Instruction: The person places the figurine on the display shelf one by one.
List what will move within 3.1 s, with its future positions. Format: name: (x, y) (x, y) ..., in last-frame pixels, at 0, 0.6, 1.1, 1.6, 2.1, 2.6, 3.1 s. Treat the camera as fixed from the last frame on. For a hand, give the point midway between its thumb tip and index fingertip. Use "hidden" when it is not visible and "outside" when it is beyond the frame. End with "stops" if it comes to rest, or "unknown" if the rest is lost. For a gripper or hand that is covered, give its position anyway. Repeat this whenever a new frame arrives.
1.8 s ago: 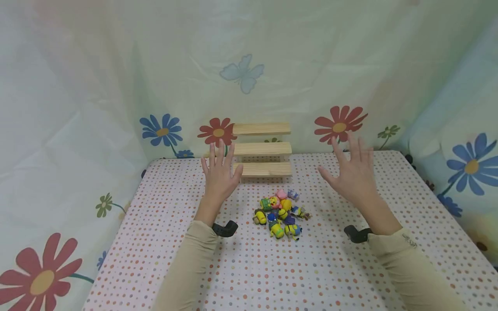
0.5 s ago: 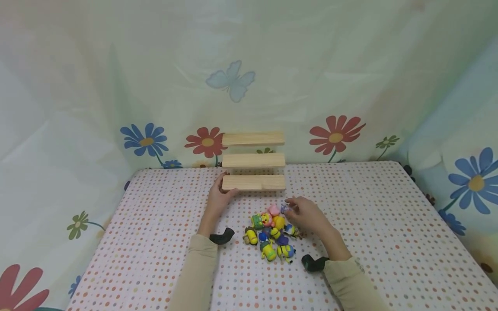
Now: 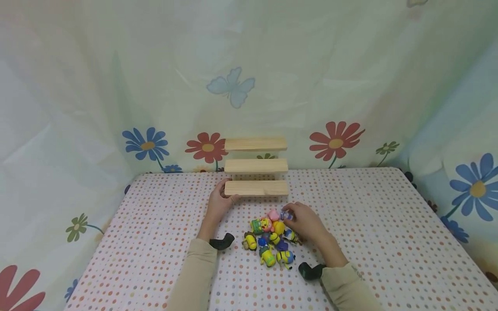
small lavender-blue figurine: (286, 216) (297, 209) (309, 186) (291, 141) (285, 141) stops
right hand: (295, 216) (305, 208) (315, 185) (300, 141) (293, 140) stops

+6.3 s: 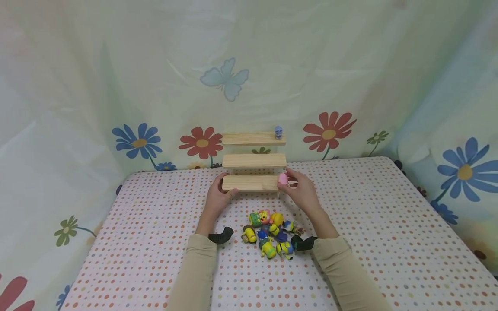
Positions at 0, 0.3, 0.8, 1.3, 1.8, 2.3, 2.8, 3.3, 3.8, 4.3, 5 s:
green and yellow figurine with pink hat: (259, 219) (259, 219) (259, 219) (259, 219) (259, 219) (259, 219) (259, 219) (255, 215) (253, 208) (267, 179) (282, 160)
right hand: (292, 178) (289, 178) (289, 179) (289, 178) (290, 178) (282, 183) (265, 219) (265, 215) (264, 207) (275, 180) (293, 161)

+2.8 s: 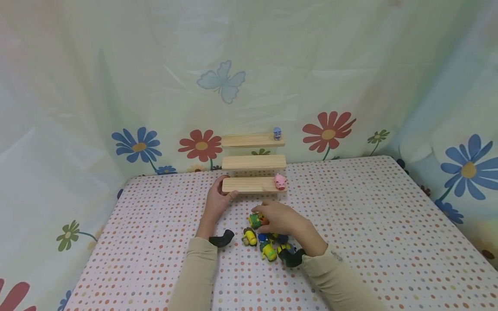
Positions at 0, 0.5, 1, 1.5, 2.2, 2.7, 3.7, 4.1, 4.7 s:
green and yellow figurine with pink hat: (258, 220) (255, 217) (253, 210) (267, 181) (281, 161) (299, 159) (286, 158) (282, 158) (280, 157)
right hand: (265, 221) (265, 217) (264, 209) (275, 182) (292, 162) (307, 158) (298, 157) (296, 157) (293, 156)

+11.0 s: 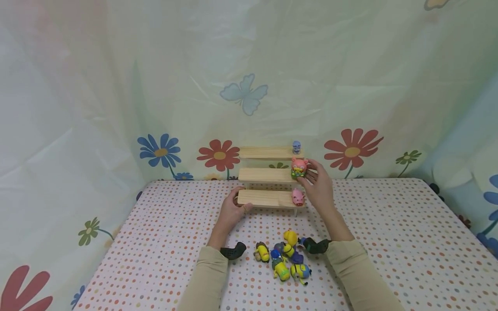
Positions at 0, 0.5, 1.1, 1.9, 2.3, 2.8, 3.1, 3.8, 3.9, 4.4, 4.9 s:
yellow duck figurine: (291, 237) (291, 237) (291, 237) (291, 237) (290, 236) (281, 209) (289, 191) (286, 196) (285, 192) (252, 152) (250, 150)
right hand: (314, 168) (312, 168) (311, 167) (305, 205) (296, 239) (288, 212) (296, 192) (286, 193) (285, 189) (259, 152) (257, 149)

